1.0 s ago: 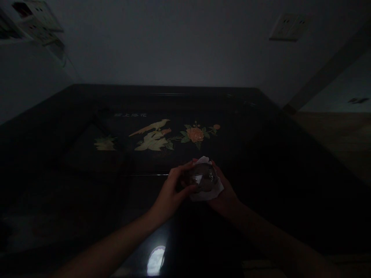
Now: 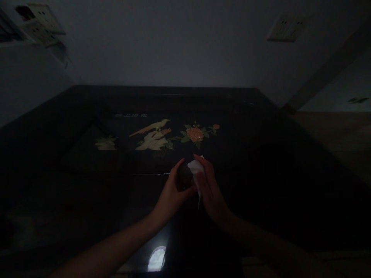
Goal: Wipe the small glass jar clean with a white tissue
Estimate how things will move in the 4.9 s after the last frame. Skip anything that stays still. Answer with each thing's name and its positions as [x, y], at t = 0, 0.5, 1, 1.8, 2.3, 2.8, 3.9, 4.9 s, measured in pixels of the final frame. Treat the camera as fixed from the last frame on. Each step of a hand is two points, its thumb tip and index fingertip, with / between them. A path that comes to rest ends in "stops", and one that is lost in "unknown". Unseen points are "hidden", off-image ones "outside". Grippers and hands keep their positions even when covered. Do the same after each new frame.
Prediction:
small glass jar: [187, 175] [189, 171] [188, 176] [188, 181] [195, 178] [188, 177] stops
white tissue: [198, 173] [203, 172] [203, 172] [195, 180] [204, 174] [195, 174] [195, 181] [196, 172]
left hand: [199, 185]/[185, 160] [188, 172]/[191, 166] [195, 185]/[195, 166] [200, 196]/[194, 172] [195, 189]/[192, 170] [198, 188]/[192, 171] [200, 192]/[195, 170] [197, 180]/[198, 173]
right hand: [199, 173]/[195, 159] [207, 162]/[199, 153] [205, 168]/[196, 156] [198, 186]/[186, 169] [213, 155]/[194, 158] [196, 180]/[187, 165] [200, 182]/[184, 167] [201, 173]/[189, 159]

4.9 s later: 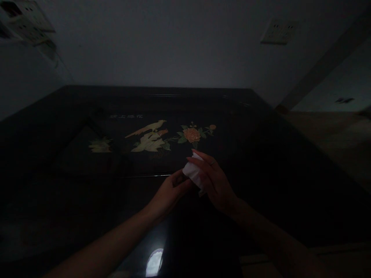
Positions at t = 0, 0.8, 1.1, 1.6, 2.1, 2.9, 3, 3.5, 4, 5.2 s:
small glass jar: [185, 177] [195, 172] [186, 177] [185, 178] [195, 174] [192, 178] [194, 175] [185, 179] [187, 178] [191, 176]
white tissue: [194, 172] [202, 168] [196, 173] [196, 175] [204, 171] [200, 170] [202, 169] [192, 178] [197, 174] [203, 173]
left hand: [195, 179]/[196, 173] [193, 182]/[191, 169] [195, 185]/[192, 169] [197, 187]/[192, 170] [196, 183]/[192, 169] [197, 186]/[192, 169] stops
right hand: [199, 173]/[187, 159] [210, 155]/[193, 156] [201, 171]/[191, 158] [201, 169]/[189, 164] [211, 154]/[194, 159] [205, 161]/[193, 160] [208, 158]/[193, 159] [193, 181]/[184, 169] [200, 168]/[191, 164] [204, 160]/[194, 161]

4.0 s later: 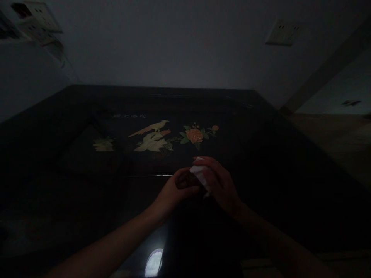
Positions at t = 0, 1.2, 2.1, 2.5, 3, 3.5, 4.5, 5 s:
small glass jar: [190, 179] [194, 177] [193, 178] [202, 177] [203, 176] [201, 174] [192, 170] [199, 176]
white tissue: [201, 175] [206, 174] [203, 175] [209, 177] [208, 179] [207, 178] [209, 177] [214, 167]
left hand: [200, 189]/[195, 170] [200, 187]/[195, 170] [200, 188]/[197, 170] [199, 187]/[196, 167] [198, 182]/[193, 168] [193, 180]/[188, 166] [197, 181]/[190, 164] [198, 190]/[194, 166]
right hand: [204, 169]/[194, 165] [208, 161]/[197, 161] [203, 167]/[195, 164] [210, 156]/[197, 160] [211, 158]/[198, 161] [212, 158]/[201, 161] [217, 163]/[204, 156] [221, 156]/[209, 151]

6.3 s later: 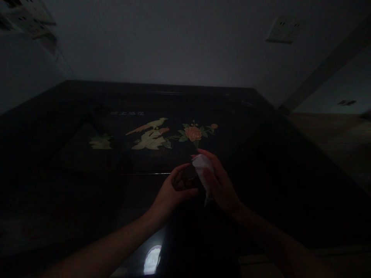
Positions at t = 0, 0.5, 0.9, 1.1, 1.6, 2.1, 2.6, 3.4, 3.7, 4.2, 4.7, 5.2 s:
small glass jar: [190, 177] [193, 173] [187, 176] [192, 178] [187, 178] [197, 176] [187, 177] [189, 178] [187, 177] [195, 172] [185, 177] [193, 174]
white tissue: [204, 172] [208, 172] [201, 172] [206, 167] [196, 178] [205, 166] [195, 176] [199, 174] [197, 177] [206, 169] [192, 178] [204, 169]
left hand: [199, 191]/[191, 166] [197, 186]/[190, 165] [197, 186]/[191, 167] [200, 191]/[191, 168] [199, 189]/[190, 168] [199, 189]/[191, 168] [199, 189]/[191, 169] [198, 186]/[192, 169] [198, 186]/[192, 168] [196, 182]/[192, 166] [197, 188]/[191, 168] [195, 180]/[192, 166]
right hand: [203, 167]/[198, 152] [205, 163]/[196, 159] [203, 169]/[200, 151] [208, 162]/[209, 148] [198, 178]/[189, 167] [211, 156]/[199, 157] [197, 180]/[188, 166] [203, 169]/[192, 162] [200, 175]/[190, 164] [211, 156]/[196, 156] [193, 187]/[183, 165] [209, 158]/[196, 154]

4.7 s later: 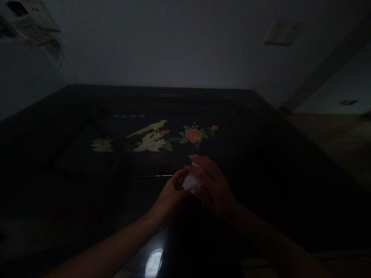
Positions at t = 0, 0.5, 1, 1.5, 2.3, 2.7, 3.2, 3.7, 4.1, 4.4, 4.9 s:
small glass jar: [186, 179] [194, 176] [187, 179] [194, 177] [197, 177] [186, 180] [197, 175] [186, 179] [194, 175] [191, 176] [189, 178]
white tissue: [192, 180] [205, 171] [197, 177] [204, 172] [207, 172] [195, 182] [206, 170] [195, 176] [204, 170] [205, 174] [204, 176]
left hand: [198, 190]/[192, 170] [196, 182]/[193, 168] [199, 186]/[194, 170] [199, 186]/[194, 169] [200, 189]/[194, 169] [200, 188]/[193, 170] stops
right hand: [194, 189]/[184, 167] [210, 159]/[197, 156] [199, 177]/[191, 162] [209, 161]/[195, 159] [210, 157]/[196, 159] [198, 182]/[188, 168] [209, 157]/[195, 160] [196, 182]/[188, 166] [209, 161]/[198, 156] [207, 164]/[197, 157] [203, 169]/[193, 160]

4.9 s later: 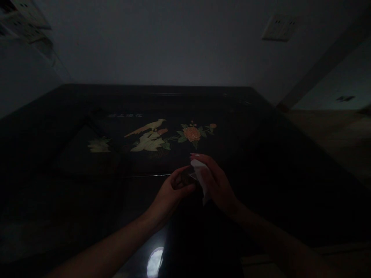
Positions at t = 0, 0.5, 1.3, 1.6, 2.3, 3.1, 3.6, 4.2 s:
small glass jar: [187, 178] [189, 177] [194, 175] [192, 173] [193, 178] [181, 171] [180, 174] [178, 171]
white tissue: [202, 175] [204, 174] [208, 165] [211, 164] [212, 169] [193, 174] [190, 180] [189, 175]
left hand: [196, 185]/[192, 167] [198, 186]/[192, 168] [195, 184]/[192, 167] [186, 177]/[189, 167] [183, 173]/[193, 167] [172, 162]/[187, 163] [172, 163]/[190, 165] [170, 161]/[188, 163]
right hand: [201, 168]/[191, 159] [204, 163]/[193, 158] [209, 156]/[197, 154] [214, 152]/[201, 152] [216, 158]/[200, 153] [196, 189]/[186, 164] [190, 207]/[178, 177] [194, 192]/[184, 164]

